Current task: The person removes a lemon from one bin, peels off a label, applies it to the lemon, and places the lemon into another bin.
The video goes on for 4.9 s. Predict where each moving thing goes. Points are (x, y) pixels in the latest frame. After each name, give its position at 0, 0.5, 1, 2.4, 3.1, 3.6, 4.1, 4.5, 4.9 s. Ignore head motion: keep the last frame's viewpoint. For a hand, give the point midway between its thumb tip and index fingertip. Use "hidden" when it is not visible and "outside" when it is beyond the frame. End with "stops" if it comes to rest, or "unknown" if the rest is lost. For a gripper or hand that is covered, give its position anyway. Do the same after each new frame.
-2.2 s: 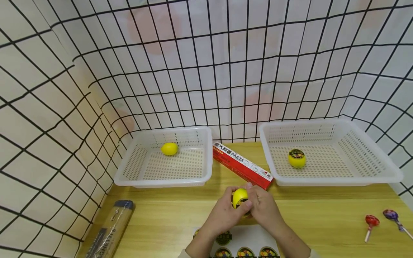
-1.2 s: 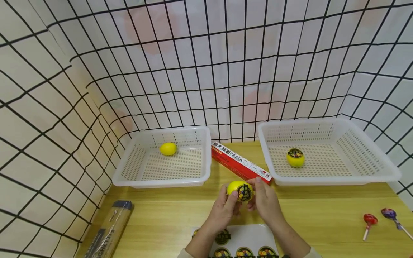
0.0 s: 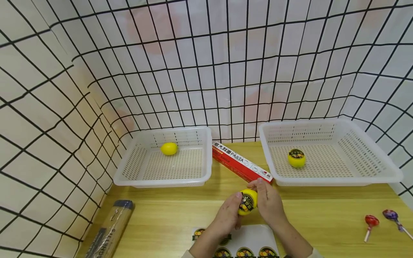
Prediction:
yellow lemon: (247, 201) (243, 196) (246, 198) (238, 195) (248, 178) (269, 161) (281, 158) (283, 159) (286, 162)
left hand: (247, 197) (240, 196) (245, 193) (241, 186) (250, 171) (272, 157) (285, 155) (290, 157) (293, 161)
right hand: (254, 182) (243, 186) (256, 184) (327, 172) stops

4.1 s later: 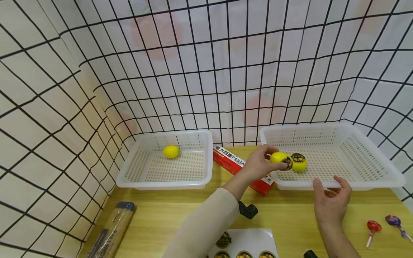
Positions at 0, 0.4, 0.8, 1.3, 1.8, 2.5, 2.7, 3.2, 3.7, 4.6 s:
yellow lemon: (281, 161) (283, 162) (286, 166) (285, 173) stops
left hand: (285, 158) (290, 161) (293, 164) (292, 165) (279, 171) (240, 194) (228, 194) (196, 174) (185, 140) (179, 124)
right hand: (327, 176) (328, 176) (328, 177) (327, 177) (328, 177) (328, 178) (326, 178) (262, 188) (213, 173) (204, 171)

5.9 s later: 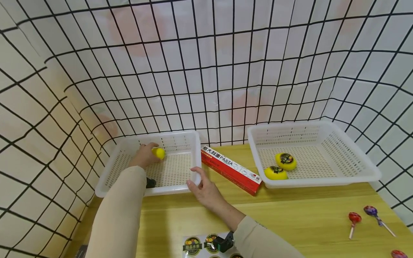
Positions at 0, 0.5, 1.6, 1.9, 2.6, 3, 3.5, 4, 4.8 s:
yellow lemon: (158, 153) (162, 153) (171, 169) (195, 192) (228, 204) (241, 200) stops
round black fruit label: (212, 243) (212, 243) (212, 243) (212, 243) (214, 243) (214, 242) (222, 235) (222, 237) (223, 232)
white sheet of labels: (214, 249) (214, 249) (214, 249) (214, 249) (214, 249) (216, 256) (232, 253) (232, 252) (236, 248)
left hand: (163, 153) (166, 153) (178, 167) (202, 187) (228, 193) (217, 218) (219, 240) (219, 241) (219, 232)
right hand: (192, 174) (192, 175) (205, 188) (210, 228) (214, 249) (219, 247) (224, 235) (224, 234) (227, 229)

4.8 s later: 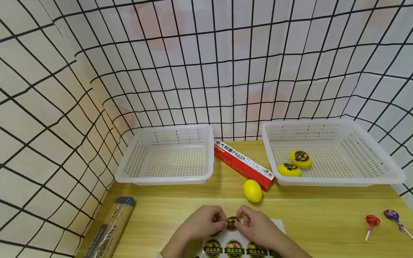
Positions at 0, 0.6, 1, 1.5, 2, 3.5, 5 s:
yellow lemon: (252, 191) (252, 191) (252, 191) (252, 191) (252, 191) (255, 193) (264, 193)
round black fruit label: (232, 224) (233, 209) (243, 193) (248, 186) (249, 187) (250, 188) (255, 196)
left hand: (229, 224) (229, 211) (240, 197) (246, 191) (247, 191) (247, 190) (252, 188)
right hand: (237, 222) (242, 210) (253, 193) (258, 185) (258, 186) (260, 187) (255, 182)

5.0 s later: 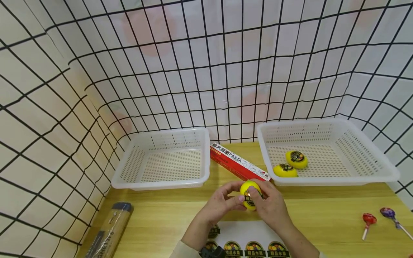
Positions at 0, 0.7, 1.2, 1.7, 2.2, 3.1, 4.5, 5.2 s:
yellow lemon: (250, 195) (243, 199) (245, 201) (246, 196) (252, 196) (250, 197) (241, 195) (242, 194)
round black fruit label: (251, 197) (244, 202) (247, 204) (245, 196) (251, 196) (250, 198) (240, 194) (242, 192)
left hand: (249, 190) (254, 197) (250, 195) (246, 191) (251, 190) (248, 191) (242, 196) (246, 192)
right hand: (251, 184) (251, 187) (251, 187) (255, 183) (249, 187) (258, 184) (313, 179) (324, 173)

